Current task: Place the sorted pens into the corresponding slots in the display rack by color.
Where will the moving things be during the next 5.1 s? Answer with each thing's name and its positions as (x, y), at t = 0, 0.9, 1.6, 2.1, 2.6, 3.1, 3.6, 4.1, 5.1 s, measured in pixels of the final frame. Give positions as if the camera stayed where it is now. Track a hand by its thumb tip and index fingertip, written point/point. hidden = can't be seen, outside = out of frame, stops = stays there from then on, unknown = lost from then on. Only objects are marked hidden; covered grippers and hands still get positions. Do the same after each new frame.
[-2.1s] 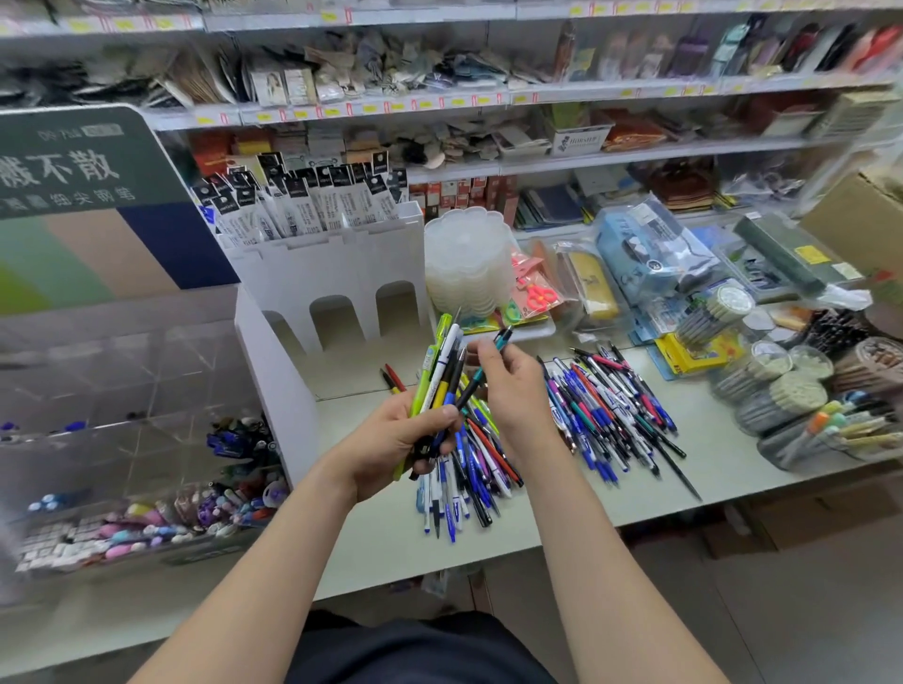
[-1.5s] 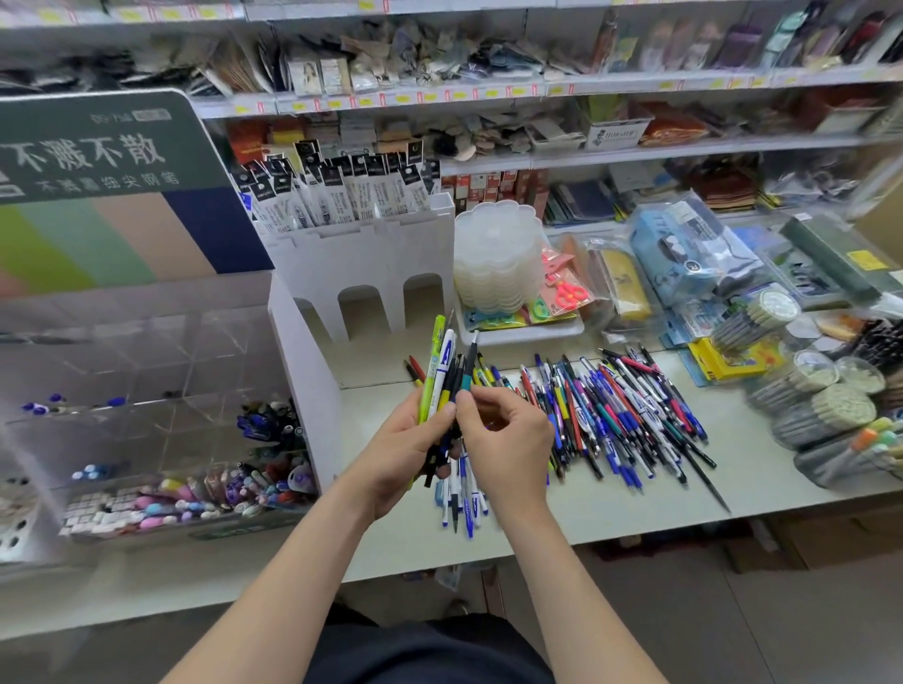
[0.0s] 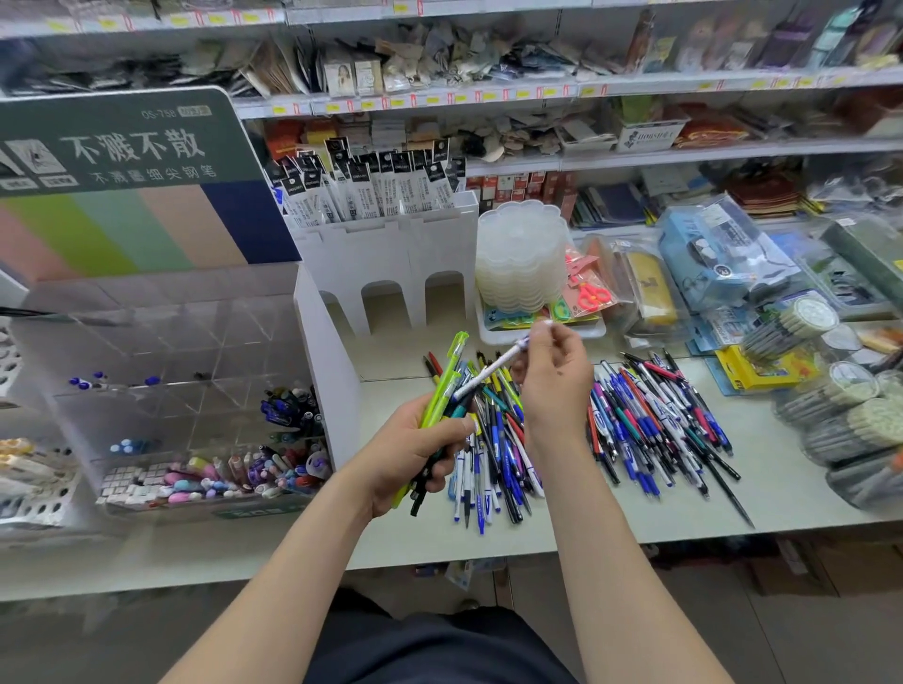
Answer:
bunch of assorted pens: (436, 423) (422, 416) (411, 466) (317, 469) (117, 473) (62, 450) (96, 394) (101, 381) (43, 424)
lime green pens: (443, 385) (418, 375) (421, 417) (336, 407) (244, 427) (180, 439) (178, 429) (177, 418) hidden
white pen with blue clip: (494, 367) (439, 401) (410, 481) (314, 491) (140, 468) (79, 460) (112, 416) (119, 403) (81, 428)
light blue pen: hidden hidden hidden hidden (135, 432) (69, 411) (100, 363) (104, 348) (54, 374)
yellow and black pens: hidden hidden hidden hidden (106, 471) (51, 452) (83, 403) (89, 387) (28, 417)
teal and black pen: hidden hidden hidden (334, 464) (133, 466) (78, 444) (112, 393) (119, 376) hidden
left hand: (473, 427)/(472, 416) (450, 411)/(451, 424) (443, 472)/(445, 462) (339, 486)/(349, 474) (140, 491)/(139, 484) (86, 459)/(98, 453) (124, 408)/(131, 400) (132, 387)/(139, 380) (64, 405)/(102, 421)
right hand: (538, 326)/(529, 329) (450, 381)/(460, 353) (432, 386)/(439, 366) (355, 366)/(357, 352) (231, 374)/(232, 354) (182, 461)/(200, 414) (179, 456)/(189, 428) (173, 435)/(161, 434) (93, 370)/(91, 368)

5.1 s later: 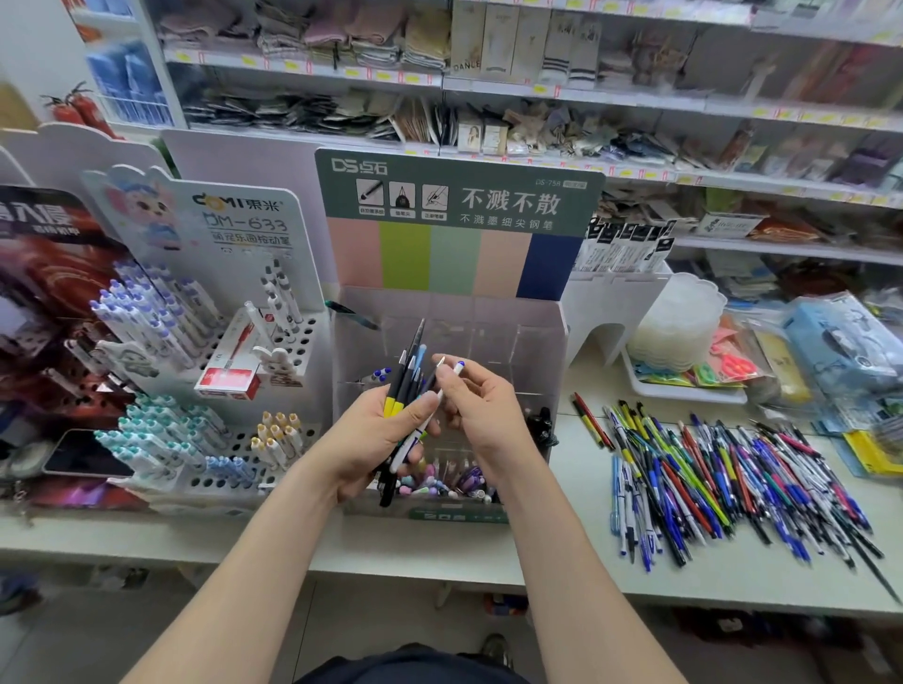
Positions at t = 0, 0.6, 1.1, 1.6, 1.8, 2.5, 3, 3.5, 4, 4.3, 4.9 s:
bunch of assorted pens: (404, 406) (350, 399) (318, 406) (341, 414) (322, 429) (342, 419) (371, 428) (380, 411) (393, 402) (375, 392) (380, 393)
white pen with blue clip: (427, 415) (410, 359) hidden hidden hidden hidden hidden hidden hidden hidden hidden
light blue pen: (418, 367) (360, 368) (330, 360) (399, 365) (427, 357) hidden hidden hidden hidden hidden hidden
black pens: hidden hidden hidden hidden hidden (337, 366) (386, 368) (437, 353) (437, 390) (529, 322) (505, 321)
yellow and black pens: (394, 399) (339, 405) (309, 399) (332, 408) (314, 422) (332, 434) (358, 441) (367, 402) (382, 397) (367, 390) (369, 376)
teal and black pen: hidden hidden (330, 410) (356, 428) (334, 443) (361, 420) (388, 430) (392, 424) (396, 418) (383, 375) (389, 395)
left hand: (436, 394)/(436, 411) (367, 386)/(376, 389) (339, 390)/(341, 395) (363, 414)/(369, 421) (345, 427)/(361, 419) (358, 410)/(368, 400) (393, 417)/(409, 408) (403, 396)/(402, 394) (411, 389)/(423, 400) (398, 383)/(395, 383) (381, 393)/(387, 384)
right hand: (443, 368)/(431, 366) (427, 333)/(422, 316) (379, 355)/(374, 350) (426, 338)/(414, 341) (464, 339)/(459, 333) (378, 381)/(370, 381) (406, 350)/(395, 352) (434, 367)/(424, 364) (443, 350)/(436, 364) (506, 316)/(507, 330) (508, 308)/(487, 321)

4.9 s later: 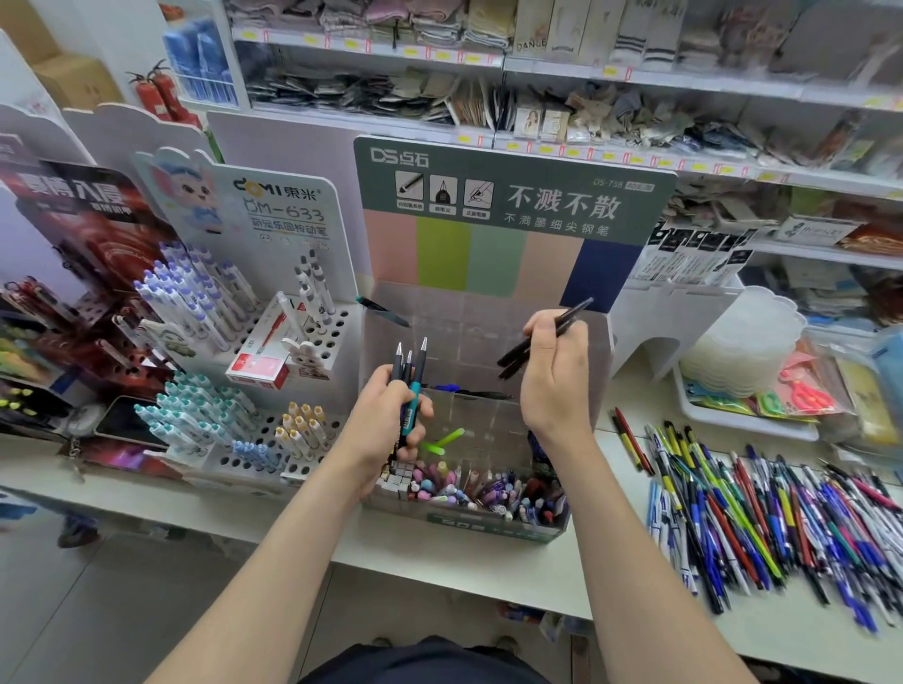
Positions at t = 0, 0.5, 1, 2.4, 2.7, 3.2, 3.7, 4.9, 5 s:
bunch of assorted pens: (404, 398) (416, 403) (424, 395) (391, 340) (393, 346) hidden hidden hidden hidden
black pens: (543, 338) (479, 390) stops
yellow and black pens: (395, 378) (407, 410) (414, 413) (440, 324) stops
teal and black pen: (413, 401) (425, 400) (442, 386) (397, 336) (401, 344) (406, 310) hidden (403, 311) (403, 311)
blue and black pen: hidden hidden hidden (386, 327) (387, 324) (365, 324) (484, 319) (493, 327) (493, 327)
left hand: (405, 398)/(412, 389) (420, 390)/(437, 390) (439, 386)/(455, 368) (381, 353)/(399, 328) (382, 345)/(402, 330) (364, 332)/(364, 307) (436, 346)/(426, 328) (388, 343)/(385, 305) (397, 353)/(401, 327)
right hand: (549, 320)/(524, 332) (487, 369)/(492, 359) (458, 350)/(451, 342) (461, 305)/(451, 293) (421, 287)/(416, 282) (405, 291)/(401, 287) (519, 288)/(514, 275) (514, 323)/(505, 313) (519, 326)/(509, 312)

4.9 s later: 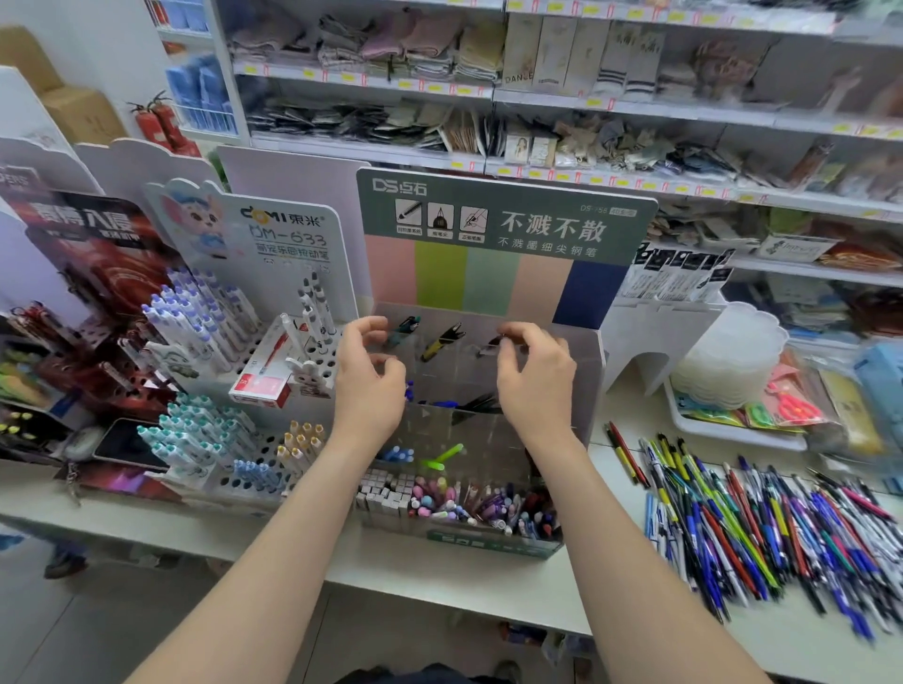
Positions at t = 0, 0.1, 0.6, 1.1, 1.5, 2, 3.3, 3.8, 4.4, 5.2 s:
yellow and black pens: (440, 343) (440, 343) (440, 343) (450, 333) (460, 329) (423, 304) (438, 344) stops
teal and black pen: (402, 331) (402, 331) (402, 331) hidden hidden hidden (384, 299) (416, 314) (409, 324) (409, 324)
blue and black pen: (490, 344) (490, 344) (504, 322) (491, 334) (491, 343) stops
bunch of white and blue pens: (659, 543) (659, 543) (659, 543) (659, 543) (659, 543) (659, 543) (659, 543) (659, 543) (659, 543) (684, 548)
left hand: (389, 361)/(386, 325) (397, 370)/(402, 345) (422, 383)/(429, 362) (446, 342)/(447, 304) (457, 332)/(465, 318) (393, 286)/(392, 280) (329, 273)/(326, 279) (375, 353)/(371, 337) (499, 438)/(503, 436) (651, 567)/(642, 544)
right hand: (509, 340)/(500, 331) (514, 343)/(504, 330) (527, 295)/(524, 285) (523, 340)/(496, 317) (515, 347)/(476, 289) (487, 313)/(472, 278) (437, 302)/(430, 291) (438, 286)/(437, 286) (540, 413)/(509, 408) (690, 567)/(719, 561)

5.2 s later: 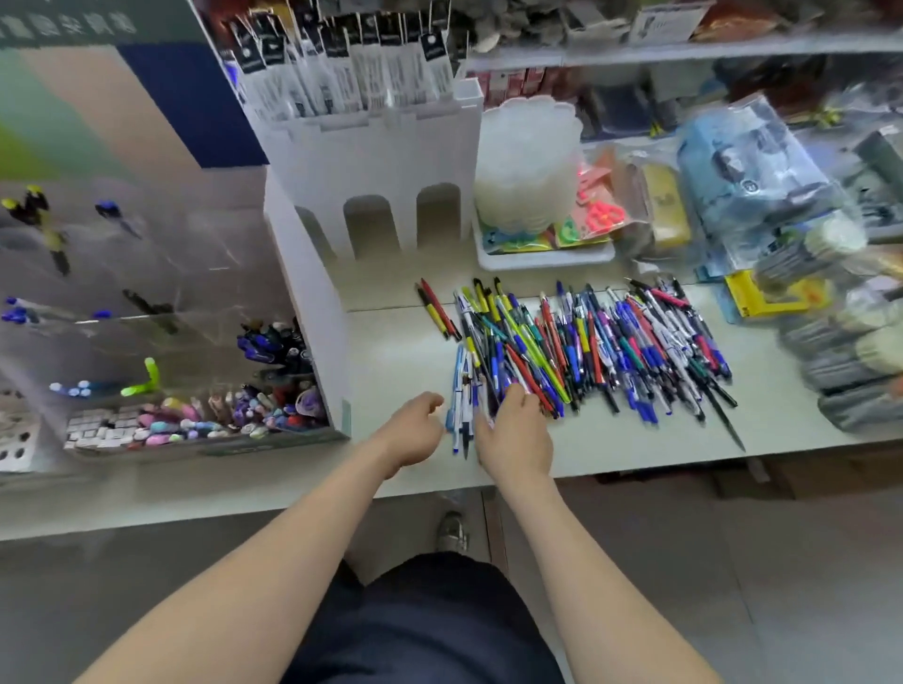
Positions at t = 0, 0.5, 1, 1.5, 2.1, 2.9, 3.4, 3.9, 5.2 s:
bunch of white and blue pens: (467, 395) (460, 361) (450, 355) (499, 396) (463, 346) (444, 351) (446, 318) (417, 371) outside
pair of white pens with blue clips: hidden hidden hidden hidden hidden hidden hidden (480, 309) (199, 315)
left hand: (435, 422)/(439, 400) (429, 389)/(427, 379) (411, 387)/(415, 378) (426, 385)/(431, 392) (486, 345)/(483, 340) (433, 318)/(429, 326) (474, 299)/(469, 308) (472, 372)/(462, 367) (131, 320)/(158, 309)
right hand: (480, 411)/(512, 396) (448, 408)/(483, 384) (459, 397)/(479, 372) (482, 387)/(495, 389) (447, 385)/(478, 329) (517, 341)/(489, 358) (483, 352)/(458, 345) (495, 261)/(475, 285) (203, 259)/(203, 288)

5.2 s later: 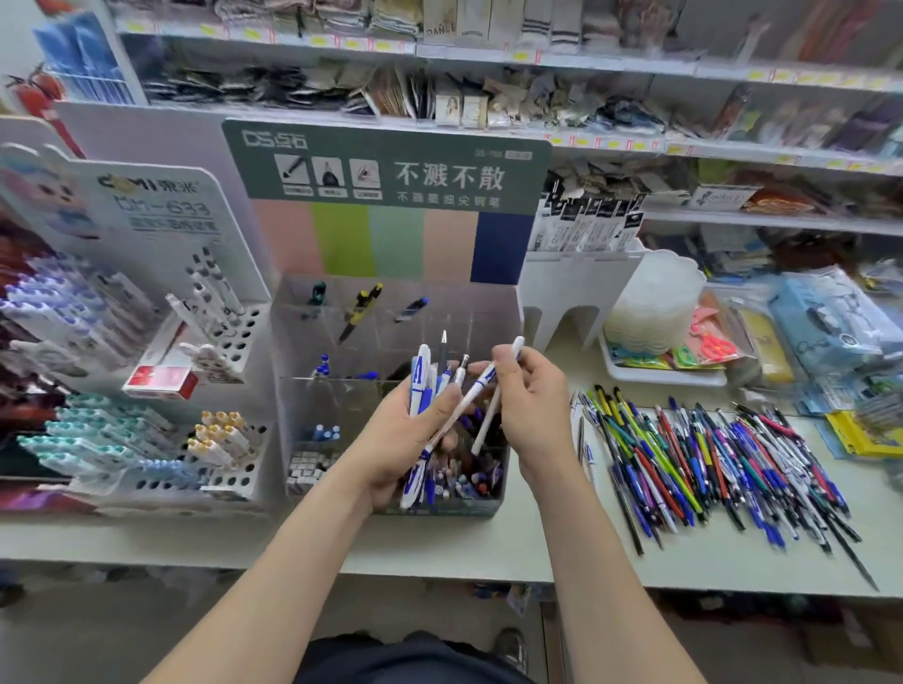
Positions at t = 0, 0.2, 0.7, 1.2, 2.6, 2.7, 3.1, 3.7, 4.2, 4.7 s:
bunch of white and blue pens: (429, 420) (398, 413) (321, 403) (258, 409) (294, 432) (289, 432) (290, 438) (241, 418) (234, 422) (262, 416)
pair of white pens with blue clips: (485, 388) (488, 389) (412, 382) (313, 359) hidden hidden hidden hidden hidden hidden
pair of white pens with blue clips: hidden hidden hidden hidden (348, 345) (341, 373) (380, 312) (303, 347) (301, 365) hidden
white pen with black trim: (457, 378) (424, 378) (344, 364) (271, 369) hidden hidden (341, 400) (261, 363) (261, 364) (300, 360)
left hand: (464, 386)/(469, 380) (427, 393)/(400, 328) (351, 379)/(345, 376) (282, 382)/(270, 385) (349, 411)/(352, 379) (348, 415)/(354, 389) (337, 417)/(347, 388) (269, 374)/(266, 370) (265, 382)/(264, 368) (298, 377)/(310, 382)
right hand: (504, 349)/(489, 368) (517, 337)/(494, 337) (407, 373)/(404, 358) (349, 354)/(336, 353) (327, 358)/(325, 342) (321, 380)/(314, 373) (394, 284)/(385, 300) (320, 351)/(309, 335) (311, 362)/(289, 326) (301, 348)/(313, 332)

